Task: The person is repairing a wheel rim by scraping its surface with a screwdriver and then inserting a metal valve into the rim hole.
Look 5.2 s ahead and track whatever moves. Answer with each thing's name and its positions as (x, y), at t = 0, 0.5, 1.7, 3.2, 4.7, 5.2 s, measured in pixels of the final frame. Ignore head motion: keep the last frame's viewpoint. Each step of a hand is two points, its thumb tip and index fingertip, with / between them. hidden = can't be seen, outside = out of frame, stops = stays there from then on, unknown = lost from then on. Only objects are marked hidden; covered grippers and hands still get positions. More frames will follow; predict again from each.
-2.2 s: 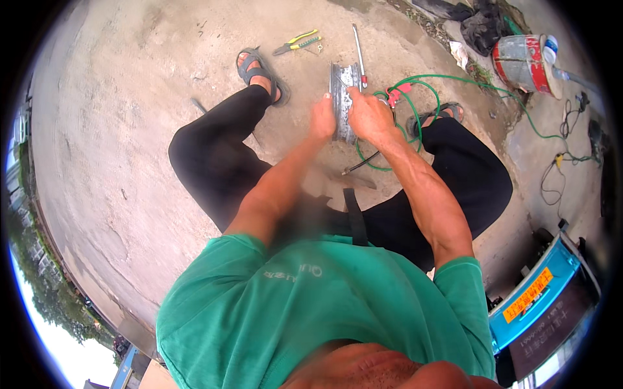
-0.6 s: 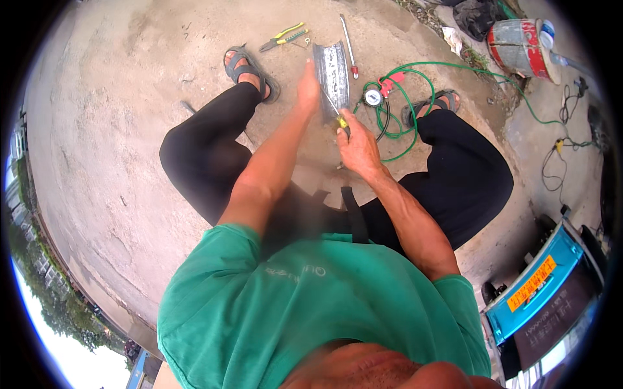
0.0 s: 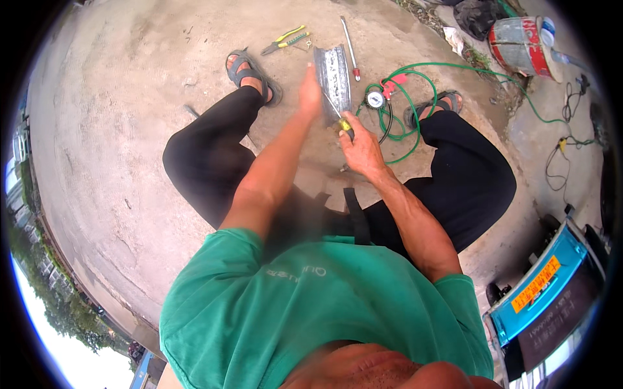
silver metal wheel rim: (333, 83) (331, 79) (343, 97) (334, 93) stops
yellow and black screwdriver: (344, 124) (338, 101) (352, 102) (338, 117) (337, 112) (349, 121)
left hand: (308, 64)/(326, 71) (306, 67)/(321, 72) (323, 95)/(331, 104) (308, 78)/(323, 84) (311, 88)/(326, 92) (311, 76)/(322, 81)
right hand: (344, 129)/(347, 109) (336, 116)/(340, 97) (352, 112)/(353, 91) (338, 127)/(338, 111) (336, 122)/(335, 104) (349, 130)/(349, 111)

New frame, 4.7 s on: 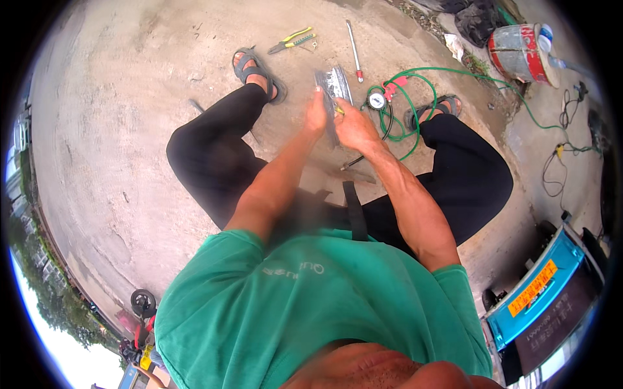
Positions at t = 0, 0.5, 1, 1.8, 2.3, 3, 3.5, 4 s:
yellow and black screwdriver: (339, 110) (350, 118) (344, 130) (341, 119) (337, 101) (338, 105) (336, 104) (341, 102)
left hand: (314, 87)/(328, 93) (314, 76)/(324, 81) (307, 87)/(323, 93) (307, 92)/(324, 98) (308, 91)/(322, 98) (310, 95)/(321, 101) (310, 97)/(322, 107) (311, 101)/(324, 109)
right hand: (338, 118)/(338, 102) (351, 127)/(351, 109) (346, 139)/(346, 121) (342, 121)/(340, 110) (340, 113)/(337, 103) (341, 114)/(337, 106) (338, 111)/(337, 101) (341, 106)/(338, 99)

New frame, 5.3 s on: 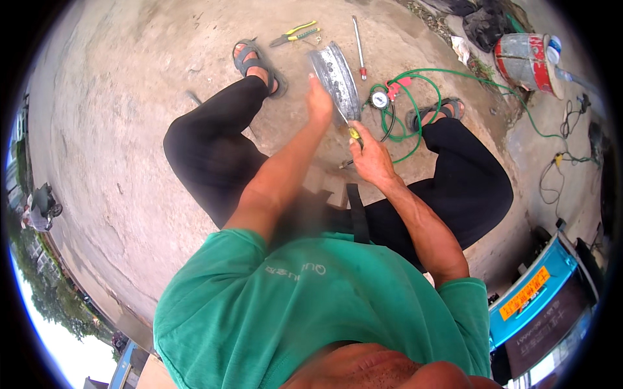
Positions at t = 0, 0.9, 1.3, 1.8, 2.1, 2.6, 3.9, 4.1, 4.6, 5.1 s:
silver metal wheel rim: (335, 83) (327, 66) (324, 70) (326, 69) (326, 71) (327, 72) (327, 78) (331, 81) (399, 18) (399, 27)
yellow and black screwdriver: (353, 133) (336, 93) (343, 119) (334, 109) (335, 121) (335, 98) (373, 123) (419, 109) (483, 67) (472, 58)
left hand: (308, 75)/(324, 80) (303, 59)/(323, 59) (296, 48)/(314, 50) (304, 44)/(316, 54) (305, 45)/(325, 51) (304, 53)/(325, 57) (305, 56)/(320, 61) (320, 65)/(322, 72) outside (393, 7)/(395, 17)
right hand: (353, 141)/(354, 123) (336, 101)/(337, 84) (343, 128)/(342, 109) (332, 116)/(335, 100) (333, 128)/(336, 109) (334, 105)/(336, 87) (374, 132)/(371, 116) (417, 119)/(416, 109) (479, 71)/(459, 71) (467, 57)/(459, 65)

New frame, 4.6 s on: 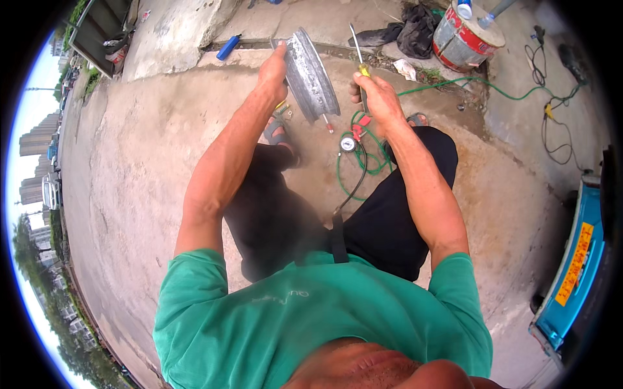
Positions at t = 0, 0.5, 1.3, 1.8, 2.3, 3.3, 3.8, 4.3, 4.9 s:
silver metal wheel rim: (309, 75) (338, 79) (326, 71) (329, 76) (324, 83) (320, 95) (316, 96) (322, 97) (324, 98)
yellow and black screwdriver: (363, 70) (389, 69) (335, 78) (288, 84) (278, 99) (257, 114) (253, 115) (259, 118) (267, 120)
left hand: (282, 44)/(296, 49) (325, 66)/(333, 73) (311, 72)/(314, 78) (267, 65)/(278, 66) (296, 86)/(296, 90) (291, 105)/(288, 107) (289, 107)/(285, 109) (296, 110)/(293, 112) (304, 116)/(304, 115)
right hand: (356, 75)/(352, 86) (384, 71)/(384, 82) (332, 83)/(335, 77) (331, 86)/(332, 67) (328, 90)/(333, 71) (324, 102)/(336, 98) (319, 102)/(330, 98) (330, 103)/(341, 98) (335, 104)/(343, 99)

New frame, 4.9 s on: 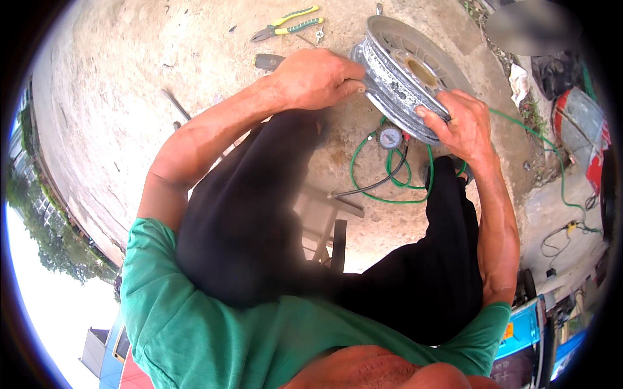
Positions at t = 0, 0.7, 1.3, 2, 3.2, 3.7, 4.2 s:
silver metal wheel rim: (409, 77) (405, 74) (404, 70) (393, 60) (394, 65) (391, 62) (386, 62)
yellow and black screwdriver: (274, 63) (251, 54) (253, 66) (243, 58) (243, 44) stops
left hand: (353, 87)/(353, 81) (331, 55)/(320, 54) (336, 69)/(331, 66) (330, 69)/(326, 65) (334, 67)/(325, 60) (335, 63)/(329, 57) (338, 66)/(338, 60)
right hand: (423, 110)/(441, 108) (421, 106)/(438, 101) (413, 96)/(434, 97) (391, 78)/(413, 79) (386, 81)/(407, 81) (390, 74)/(410, 77) (385, 71)/(401, 73)

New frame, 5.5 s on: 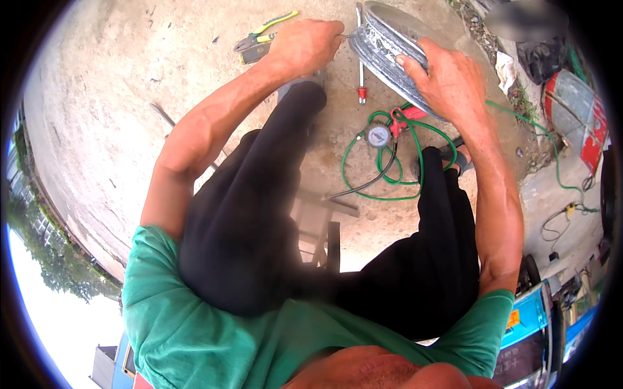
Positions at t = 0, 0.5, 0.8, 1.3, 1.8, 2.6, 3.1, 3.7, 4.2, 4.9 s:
yellow and black screwdriver: (262, 52) (253, 52) (253, 68) (254, 58) (254, 53) (254, 52) (249, 51) (244, 43) (244, 29) (265, 45)
left hand: (338, 40)/(330, 38) (331, 46)/(324, 45) (331, 67)/(326, 65) (335, 54)/(329, 51) (332, 51)/(326, 50) (337, 51)/(329, 47) (337, 48)/(327, 46) (335, 37)/(321, 36) (341, 33)/(329, 31) (344, 69)/(344, 66)
right hand: (403, 59)/(423, 59) (394, 60)/(414, 60) (384, 76)/(403, 74) (392, 68)/(415, 69) (392, 63)/(413, 65) (397, 66)/(417, 66) (393, 61)/(411, 63) (391, 51)/(410, 56) (389, 47)/(409, 52) (382, 63)/(397, 63)

